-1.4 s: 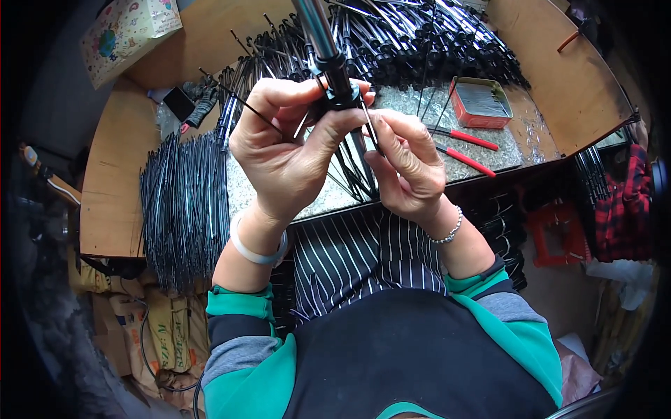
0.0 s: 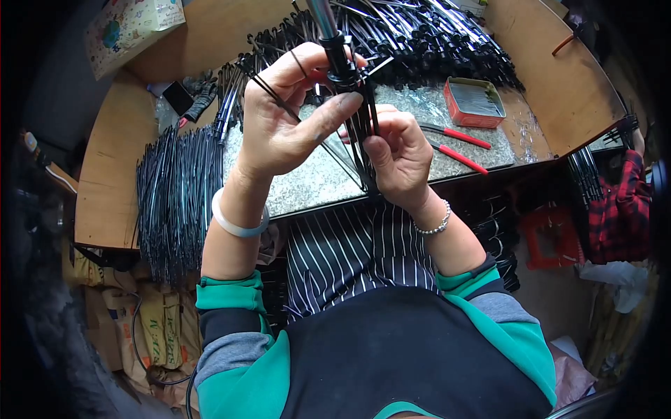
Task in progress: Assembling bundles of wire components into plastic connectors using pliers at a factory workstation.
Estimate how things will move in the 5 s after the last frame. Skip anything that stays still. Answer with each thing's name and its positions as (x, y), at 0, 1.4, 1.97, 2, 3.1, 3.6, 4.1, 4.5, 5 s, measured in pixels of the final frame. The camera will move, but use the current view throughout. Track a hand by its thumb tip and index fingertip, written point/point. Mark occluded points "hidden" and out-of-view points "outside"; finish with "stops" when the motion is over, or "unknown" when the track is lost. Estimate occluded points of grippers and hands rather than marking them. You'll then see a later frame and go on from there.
umbrella shaft with attached black ribs: (346, 84) (345, 78) (337, 93) (337, 92) (342, 210) (303, 189) (304, 178) (308, 176) (313, 186)
red-handled pliers: (445, 140) (445, 140) (445, 140) (445, 140) (445, 140) (438, 137) (418, 173) (383, 201) (387, 231)
left hand: (355, 101)/(353, 57) (352, 92)/(351, 46) (365, 101)/(349, 51) (365, 100)/(349, 51) (372, 212)/(372, 178) (334, 179)/(348, 162) (332, 168)/(343, 154) (334, 166)/(343, 154) (344, 182)/(351, 159)
right hand: (368, 143)/(367, 121) (355, 142)/(362, 128) (354, 147)/(362, 130) (354, 147)/(363, 129) (355, 220)/(365, 203) (450, 153)/(457, 142) (442, 199)/(441, 196) (412, 234)/(420, 222) (417, 280)/(399, 251)

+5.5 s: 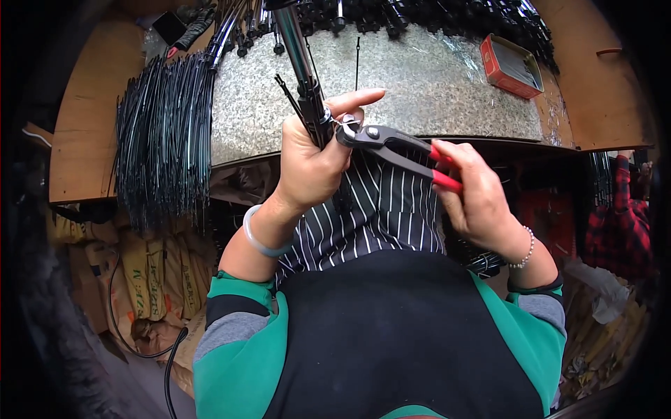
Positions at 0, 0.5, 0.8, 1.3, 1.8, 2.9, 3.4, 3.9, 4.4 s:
umbrella shaft with attached black ribs: (317, 120) (317, 118) (325, 122) (297, 102) (533, 73) (592, 130) (596, 128) (568, 117) (561, 93)
red-handled pliers: (409, 155) (397, 159) (408, 151) (455, 89) (477, 98) stops
bunch of thin black umbrella ribs: hidden hidden hidden hidden hidden hidden (138, 93) (129, 88) (122, 95)
left hand: (365, 120)/(376, 92) (358, 112)/(378, 96) (364, 121)/(376, 96) (340, 83)/(359, 40) (252, 30)/(234, 12) (142, 115)/(132, 116) (135, 108)/(125, 106) (129, 102)/(120, 102) (127, 105)/(120, 108)
right hand: (433, 203)/(428, 161) (423, 196)/(402, 148) (439, 185)/(435, 174) (466, 114)/(475, 96) (519, 136)/(533, 114) (604, 164)/(613, 166) (613, 141)/(627, 136) (569, 138)/(582, 138) (554, 102)/(565, 98)

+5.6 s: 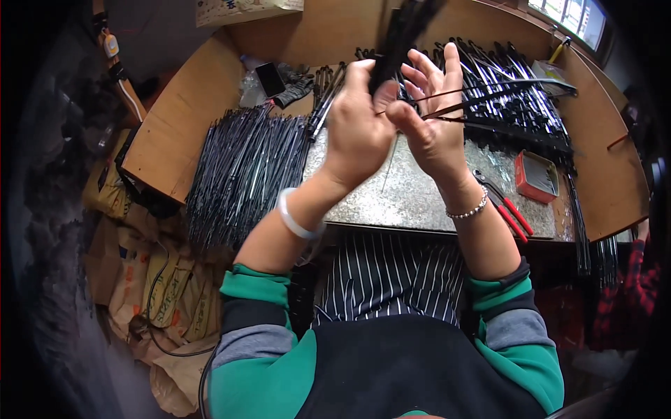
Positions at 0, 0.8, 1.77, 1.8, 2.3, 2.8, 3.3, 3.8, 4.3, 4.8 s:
bunch of thin black umbrella ribs: (396, 52) (453, 153) (437, 237) (439, 242) (453, 208) (455, 203) (447, 220) (451, 228) (476, 218) (528, 216)
left hand: (383, 89)/(374, 71) (428, 215)/(425, 198) (429, 299)/(421, 323) (431, 305)/(423, 327) (418, 248)/(420, 227) (400, 174)/(375, 143) (418, 239)/(411, 242) (430, 231)/(430, 239) (436, 213)/(449, 217) (404, 176)/(415, 180)
right hand: (379, 112)/(437, 51) (454, 105)/(445, 125) (465, 258)/(461, 271) (462, 262)/(455, 273) (469, 279)/(453, 276) (497, 283)/(489, 259) (500, 295)/(490, 271) (501, 301)/(488, 282) (520, 310)/(508, 296) (550, 324)/(538, 304)

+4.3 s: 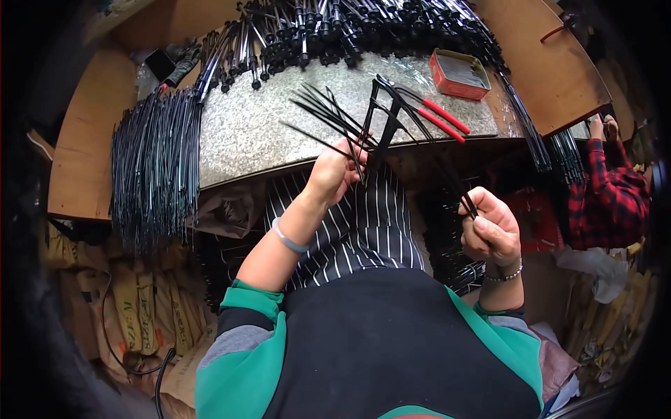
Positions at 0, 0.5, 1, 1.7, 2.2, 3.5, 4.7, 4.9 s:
bunch of thin black umbrella ribs: (393, 126) (455, 106) (407, 78) (326, 68) (317, 79) (311, 83) (383, 26) (358, 45)
left hand: (349, 135)/(367, 136) (303, 106)/(316, 107) (377, 173)/(383, 183) (308, 34)/outside (311, 45)/(285, 6) (328, 57)/outside (156, 108)/(154, 110) (208, 71)/(219, 69)
right hand: (478, 220)/(459, 207) (522, 231)/(499, 209) (420, 147)/(411, 123) (385, 157)/(359, 134) (377, 161)/(354, 146) (381, 165)/(348, 147) (412, 72)/(389, 51) (383, 75)/(364, 58)

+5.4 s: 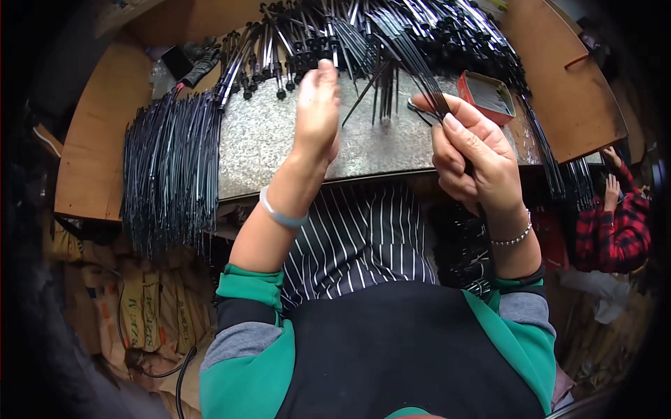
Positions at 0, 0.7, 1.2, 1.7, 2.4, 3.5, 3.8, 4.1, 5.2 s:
bunch of thin black umbrella ribs: (411, 65) (390, 143) (390, 143) (394, 141) (395, 142) (400, 145) stops
thin silver wire: hidden hidden hidden hidden (439, 129) (420, 153) (409, 156) stops
left hand: (327, 59)/(337, 62) (393, 127)/(403, 120) (393, 152)/(393, 134) (390, 153)/(426, 152) (401, 152)/(435, 150) (408, 163)/(431, 159) (413, 161)/(432, 157) (410, 163)/(433, 157) (410, 167)/(426, 157)
right hand: (452, 118)/(418, 101) (426, 187)/(427, 183) (379, 144)/(374, 134) (432, 126)/(427, 112) (458, 143)/(454, 134) (430, 159)/(422, 144) (432, 164)/(420, 150) (431, 163)/(420, 149) (426, 166)/(413, 148)

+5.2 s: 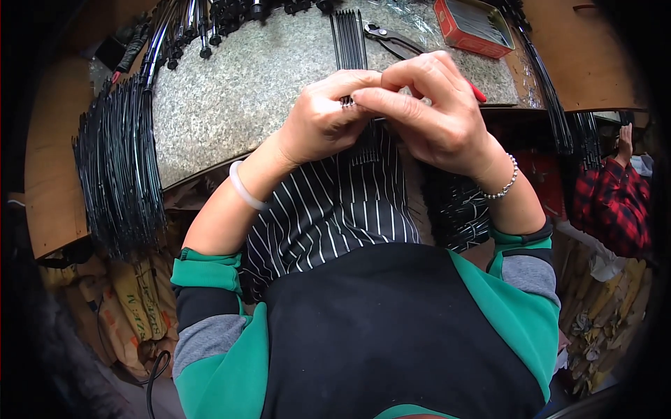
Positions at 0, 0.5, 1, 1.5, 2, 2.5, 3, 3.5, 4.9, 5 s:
bunch of thin black umbrella ribs: (355, 92) (356, 96) (358, 124) (309, 186) (306, 185) (306, 186) (308, 187) (316, 197) (510, 121) (510, 122)
thin silver wire: (351, 105) (380, 155) (402, 200) (264, 289) (254, 288) (252, 286) (253, 287) (256, 293) hidden hidden
thin silver wire: hidden hidden hidden (386, 103) (374, 102) (378, 101) (373, 105) (368, 109) hidden hidden
left hand: (370, 114)/(389, 101) (368, 143)/(385, 93) (363, 158)/(400, 133) (319, 257)/(336, 198) (305, 231)/(325, 193) (311, 247)/(324, 193) (309, 256)/(327, 194) (309, 266)/(332, 206) outside unknown
right hand: (388, 115)/(362, 92) (402, 107)/(406, 90) (477, 14)/(479, 12) (404, 118)/(399, 106) (398, 118)/(391, 105) (402, 120)/(396, 106) (398, 123)/(389, 109) (394, 126)/(380, 109) (489, 142)/(466, 119) (495, 146)/(472, 120)

